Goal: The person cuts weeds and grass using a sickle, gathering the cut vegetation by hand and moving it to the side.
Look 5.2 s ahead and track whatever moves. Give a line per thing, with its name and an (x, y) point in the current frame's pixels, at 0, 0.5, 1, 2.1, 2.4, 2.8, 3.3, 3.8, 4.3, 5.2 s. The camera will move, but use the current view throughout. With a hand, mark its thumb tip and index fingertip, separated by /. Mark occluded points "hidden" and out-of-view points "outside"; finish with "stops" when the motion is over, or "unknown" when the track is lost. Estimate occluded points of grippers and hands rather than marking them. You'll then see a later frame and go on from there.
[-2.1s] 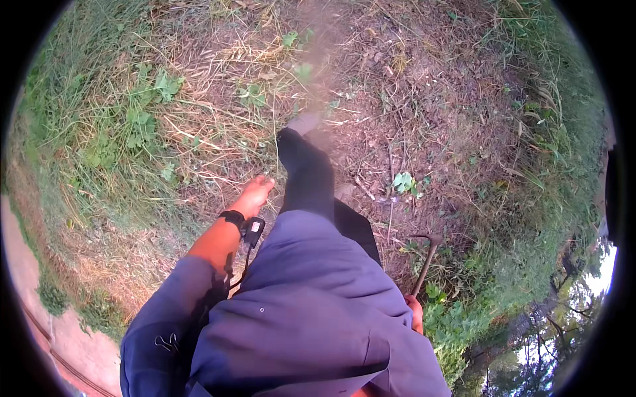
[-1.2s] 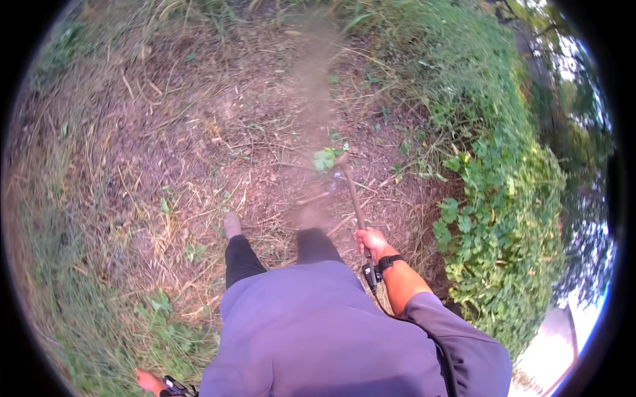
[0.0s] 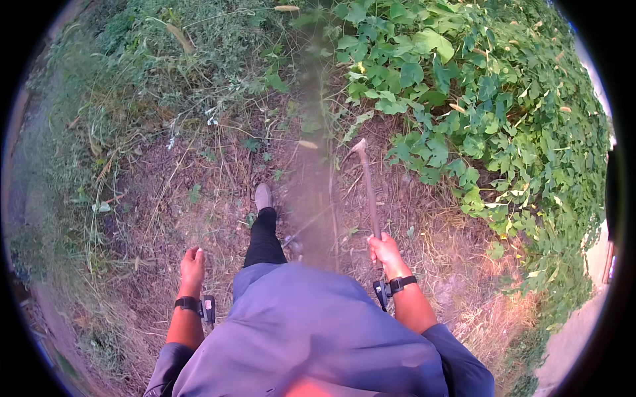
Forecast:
wooden-handled sickle: (370, 189) (348, 100) (340, 98) (352, 118) (367, 109) (387, 80) (389, 87) (351, 53) (304, 48) (387, 79)
thin leafy vine: hidden hidden hidden (308, 77) (311, 75) (312, 68) (309, 65) (270, 73) (277, 65) (188, 185)
left hand: (199, 253)/(198, 252) (235, 153)/(235, 156) (292, 91)/(288, 98) (322, 86)/(313, 87) (316, 74)/(314, 75) (315, 68)/(314, 73) (314, 65)/(311, 70) (263, 66)/(258, 71) (270, 65)/(266, 69) (175, 212)/(173, 213)
right hand: (369, 240)/(370, 242) (339, 130)/(341, 132) (344, 119)/(345, 120) (399, 136)/(400, 144) (403, 133)/(403, 135) (384, 104)/(384, 104) (390, 116)/(390, 115) (364, 96)/(365, 94) (322, 75)/(321, 76) (393, 125)/(393, 124)

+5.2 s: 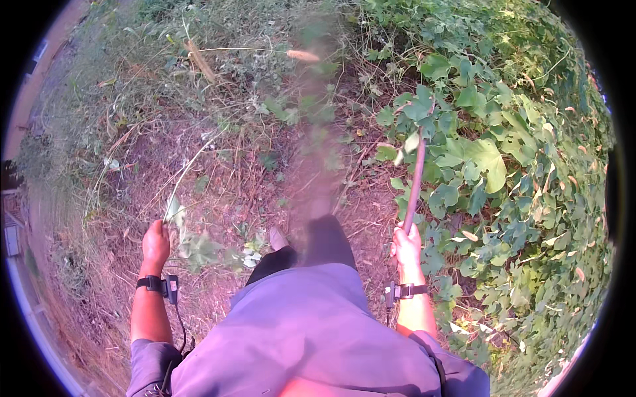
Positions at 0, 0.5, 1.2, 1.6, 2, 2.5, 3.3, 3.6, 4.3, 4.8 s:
wooden-handled sickle: (418, 174) (364, 164) (362, 187) (364, 177) (386, 133) (378, 141) (357, 87) (346, 105) (368, 103) (397, 153)
thin leafy vine: (182, 203) (143, 269) (188, 304) hidden hidden hidden hidden hidden hidden hidden
long branching vine: hidden hidden hidden hidden hidden (352, 51) (327, 74) (322, 90) (342, 93) (355, 98)
left hand: (163, 226)/(162, 225) (143, 281)/(142, 274) (156, 376)/(158, 373) (161, 386)/(163, 386) (236, 169)/(236, 166) (346, 58)/(337, 55) (321, 66)/(318, 71) (318, 74)/(311, 77) (330, 115)/(325, 117) (338, 132)/(334, 133)
right hand: (397, 229)/(400, 225) (369, 224)/(370, 219) (358, 224)/(360, 226) (352, 210)/(353, 214) (378, 201)/(380, 200) (375, 196)/(377, 202) (354, 127)/(356, 133) (348, 140)/(349, 146) (375, 149)/(377, 155) (394, 203)/(396, 210)

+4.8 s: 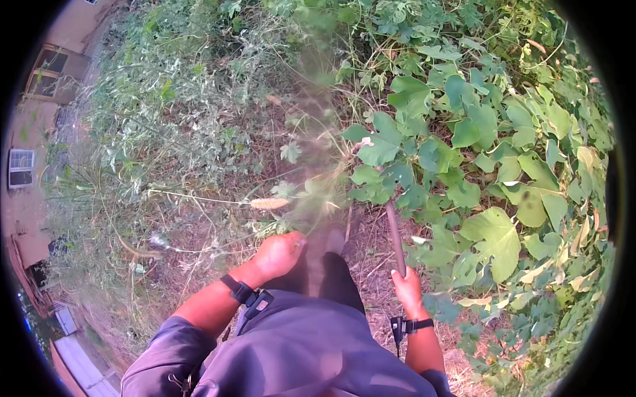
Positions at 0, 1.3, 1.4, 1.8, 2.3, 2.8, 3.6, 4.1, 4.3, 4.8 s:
wooden-handled sickle: (391, 206) (342, 229) (351, 232) (325, 274) (352, 297) (355, 291) (388, 259) (362, 193) (354, 208) (330, 237)
long branching vine: (313, 184) (242, 274) (247, 273) (271, 270) (296, 237) (308, 207) (263, 202) (209, 250) (204, 261) (209, 271)
left hand: (303, 244)/(301, 241) (216, 318)/(217, 312) (219, 319)/(220, 314) (253, 328)/(255, 323) (278, 272)/(277, 248) (312, 245)/(294, 226) (259, 253)/(264, 258) (211, 312)/(215, 317) (213, 318)/(219, 325) (216, 324)/(222, 331)
right hand: (394, 271)/(399, 275) (336, 283)/(353, 272) (337, 279)/(358, 272) (329, 310)/(333, 316) (355, 350)/(359, 351) (363, 352)/(366, 353) (379, 313)/(381, 315) (362, 233)/(367, 237) (360, 246)/(364, 249) (337, 281)/(342, 285)

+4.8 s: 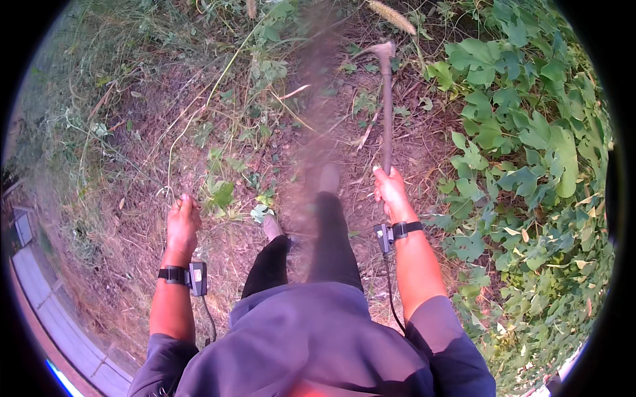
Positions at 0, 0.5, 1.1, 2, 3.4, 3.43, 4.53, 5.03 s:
wooden-handled sickle: (388, 109) (300, 97) (402, 203) (370, 200) (420, 101) (420, 109) (451, 156) (469, 138)
long branching vine: (206, 106) (207, 117) (166, 185) hidden hidden hidden hidden hidden
forked green vine with pale leaves: hidden hidden hidden hidden hidden hidden (425, 50) (426, 20)
left hand: (185, 194)/(192, 206) (176, 196)/(183, 207) (141, 252)/(148, 261) (182, 308)/(182, 303) (351, 67)/(351, 68) (353, 62)/(353, 63) (431, 35)/(431, 43) (431, 10)/(432, 21)
right hand: (375, 168)/(379, 175) (303, 138)/(306, 141) (387, 250)/(392, 255) (358, 250)/(363, 253) (410, 110)/(405, 113) (410, 117)/(407, 122) (426, 199)/(426, 206) (437, 158)/(434, 165)

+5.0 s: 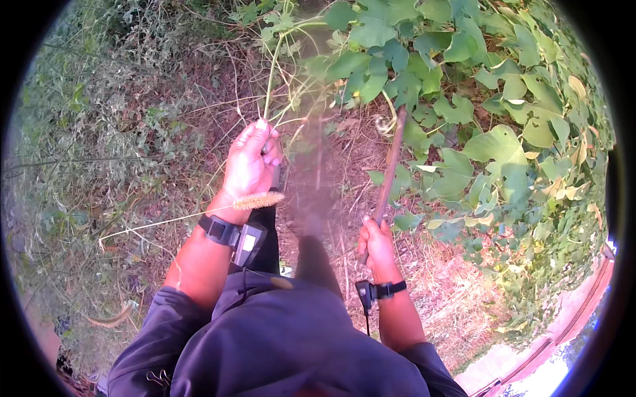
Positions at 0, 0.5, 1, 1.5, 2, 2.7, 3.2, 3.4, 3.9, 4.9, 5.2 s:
wooden-handled sickle: (390, 169) (391, 136) (422, 236) (405, 279) (431, 312) (382, 324) (369, 342) (350, 358) (309, 385) (377, 339) (398, 322)
forked green vine with pale leaves: (283, 55) (286, 51) (251, 98) (244, 206) (241, 291) (267, 336) (265, 350) (253, 359) outside hidden hidden
left hand: (263, 122)/(273, 135) (265, 128)/(275, 141) (233, 260)/(241, 270) (253, 354)/(259, 355) (248, 390)/(252, 389) outside outside outside outside (287, 392)/(282, 390) (276, 385)/(268, 383)
right hand: (366, 216)/(367, 222) (374, 193)/(380, 190) (398, 281)/(399, 284) (386, 303)/(387, 306) (401, 315)/(399, 319) (376, 338)/(378, 340) (369, 349)/(371, 351) (356, 360)/(358, 361) (321, 382)/(323, 383) (377, 345)/(378, 347) (392, 332)/(392, 333)

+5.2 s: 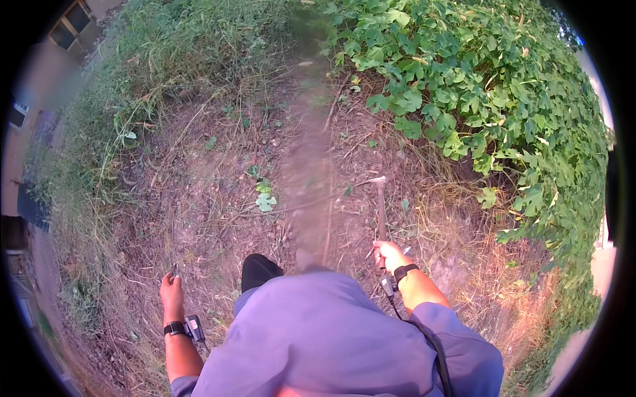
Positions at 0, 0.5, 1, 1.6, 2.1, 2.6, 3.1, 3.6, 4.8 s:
wooden-handled sickle: (382, 211) (360, 156) (342, 96) (329, 53) (319, 58) (302, 63) (275, 71) (282, 77) (263, 60)
clump of tall grass and weeds: hidden (183, 66) (183, 66) (183, 66) (183, 66) (188, 82) (197, 103) (204, 97) (193, 78)
left hand: (177, 277)/(169, 273) (203, 168)/(198, 166) (231, 87)/(229, 85) (288, 35)/(287, 33) (287, 23)/(291, 19) (238, 49)/(231, 42) (240, 64)/(232, 56) (246, 59)/(240, 52) (247, 46)/(253, 47)
right hand: (374, 243)/(374, 246) (358, 198)/(360, 203) (338, 123)/(340, 129) (330, 68)/(333, 70) (318, 64)/(319, 68) (300, 70)/(301, 73) (279, 77)/(281, 80) (292, 84)/(293, 87) (268, 69)/(269, 72)

